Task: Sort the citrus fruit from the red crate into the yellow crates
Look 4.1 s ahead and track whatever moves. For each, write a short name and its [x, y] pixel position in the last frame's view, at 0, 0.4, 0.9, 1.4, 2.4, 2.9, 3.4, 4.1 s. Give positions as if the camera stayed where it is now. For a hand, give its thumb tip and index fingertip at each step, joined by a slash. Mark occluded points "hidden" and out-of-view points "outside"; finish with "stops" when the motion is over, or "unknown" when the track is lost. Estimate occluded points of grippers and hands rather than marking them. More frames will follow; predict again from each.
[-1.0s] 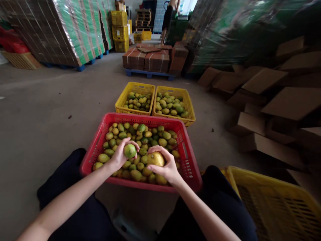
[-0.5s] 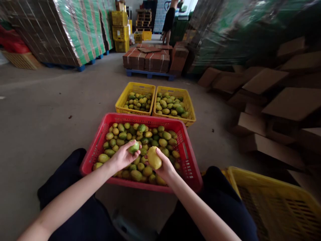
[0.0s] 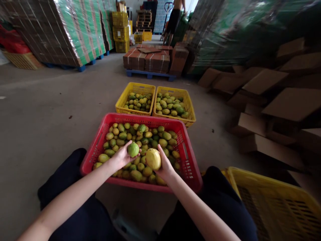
small green lemon: [133, 149] [132, 149] [125, 144] [127, 149] [139, 108] hidden hidden hidden
large smooth yellow lemon: [153, 159] [154, 161] [158, 149] [157, 152] [171, 145] [145, 180] [180, 108] hidden
left hand: [132, 142]/[139, 146] [133, 142]/[139, 147] [126, 136]/[129, 136] [126, 139]/[129, 138] [129, 104]/[129, 103] [116, 165]/[117, 154] [107, 162]/[108, 155] [114, 159]/[113, 155]
right hand: [157, 145]/[152, 150] [151, 147]/[149, 152] [161, 142]/[154, 139] [161, 145]/[158, 138] [176, 142]/[172, 134] [142, 172]/[138, 174] [182, 118]/[180, 119] [159, 151]/[158, 151]

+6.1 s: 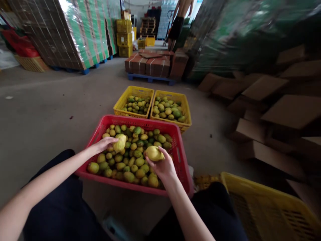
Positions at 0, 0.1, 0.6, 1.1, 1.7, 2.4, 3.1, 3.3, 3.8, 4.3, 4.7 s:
large bumpy yellow lemon: [119, 143] [119, 138] [127, 140] [121, 146] [125, 150] [123, 148] [125, 147] [120, 149] [122, 155] [121, 158] [132, 152]
yellow-green lemon: [154, 153] [152, 152] [149, 149] [139, 148] [139, 149] [139, 149] [138, 149] [139, 150] [130, 150] [125, 144] [113, 146]
left hand: [119, 139]/[120, 142] [112, 132]/[121, 135] [126, 148]/[129, 134] [123, 153]/[121, 140] [125, 155]/[124, 144] [126, 158]/[125, 140] [123, 137]/[131, 140] [119, 135]/[127, 141] [120, 143]/[132, 148] [118, 137]/[125, 139] [107, 137]/[120, 142]
right hand: [158, 147]/[156, 147] [154, 149]/[154, 146] [144, 155]/[152, 140] [135, 153]/[140, 141] [143, 155]/[139, 145] [135, 156]/[141, 143] [141, 140]/[136, 142] [141, 139]/[135, 145] [123, 158]/[129, 142] [119, 164]/[123, 149] [129, 156]/[135, 146]

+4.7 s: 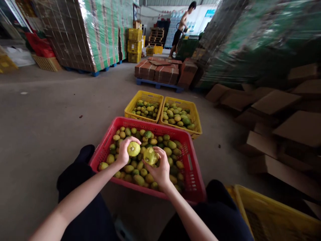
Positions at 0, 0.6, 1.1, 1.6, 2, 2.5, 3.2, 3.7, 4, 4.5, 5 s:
large bumpy yellow lemon: [150, 156] [153, 162] [152, 159] [155, 160] [155, 158] [160, 159] [159, 162] [161, 160] [163, 162] [161, 164] [157, 163]
yellow-green lemon: [133, 149] [140, 158] [138, 153] [141, 152] [139, 150] [138, 150] [138, 149] [141, 154] [138, 148] [138, 157] [135, 153]
left hand: [129, 139]/[139, 145] [137, 150]/[147, 156] [135, 136]/[142, 143] [141, 144]/[145, 150] [136, 141]/[144, 146] [136, 139]/[139, 143] [135, 141]/[144, 145] [138, 144]/[145, 148] [135, 141]/[144, 143] [139, 145]/[144, 151] [133, 141]/[139, 144]
right hand: [147, 160]/[154, 151] [147, 165]/[157, 157] [152, 154]/[155, 154] [159, 151]/[156, 154] [157, 154]/[157, 150] [166, 149]/[159, 152] [163, 151]/[158, 154] [165, 151]/[160, 152] [166, 150]/[161, 152] [162, 150]/[157, 154] [162, 147]/[153, 151]

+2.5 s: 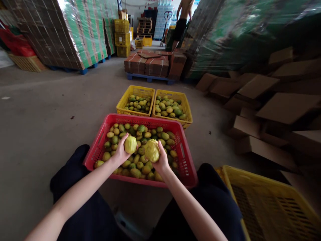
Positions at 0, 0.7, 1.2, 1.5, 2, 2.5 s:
left hand: [127, 134]/[131, 137] [127, 136]/[136, 139] [131, 138]/[138, 141] [128, 136]/[136, 137] [131, 140]/[136, 144] [125, 136]/[131, 138]
right hand: [157, 140]/[151, 143] [154, 142]/[150, 146] [156, 143]/[152, 144] [157, 141]/[152, 143] [154, 141]/[148, 146] [153, 139]/[144, 143]

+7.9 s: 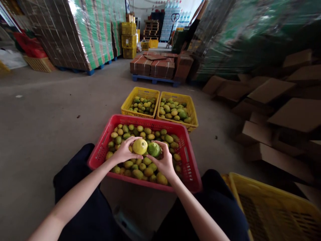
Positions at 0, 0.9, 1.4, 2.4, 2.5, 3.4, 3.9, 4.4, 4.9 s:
rough green lemon: [154, 149] [156, 151] [153, 154] hidden hidden [135, 148] [135, 149] [129, 144] [132, 142]
oval yellow lemon: [140, 147] [141, 147] [139, 151] [137, 159] [136, 158] [146, 152] [146, 153] [148, 153] [152, 151]
left hand: [143, 158]/[142, 139] [144, 159]/[142, 139] [139, 141]/[145, 150] [136, 147]/[139, 148] [137, 148]/[139, 150] [134, 142]/[138, 144] [133, 142]/[134, 144] [125, 139]/[132, 141] [128, 134]/[136, 134]
right hand: [147, 155]/[154, 143] [150, 155]/[156, 146] [154, 145]/[150, 150] [134, 157]/[140, 147] [132, 162]/[140, 149] [143, 155]/[148, 145] [148, 159]/[146, 147] [147, 149]/[146, 151] [156, 144]/[151, 145]

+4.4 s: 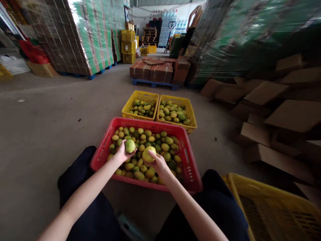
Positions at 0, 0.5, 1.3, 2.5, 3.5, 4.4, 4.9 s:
oval yellow lemon: [149, 154] [153, 152] [158, 152] [151, 170] hidden hidden hidden
round green lemon: hidden hidden hidden hidden hidden [156, 152] [162, 156]
left hand: [127, 141]/[133, 142] [129, 136]/[137, 136] [131, 137]/[137, 135] [130, 153]/[130, 152] unknown
right hand: [148, 150]/[147, 152] [157, 145]/[152, 146] [163, 144]/[155, 144] [152, 155]/[152, 157] [155, 172]/[153, 165] [156, 145]/[152, 147] [162, 148]/[162, 150]

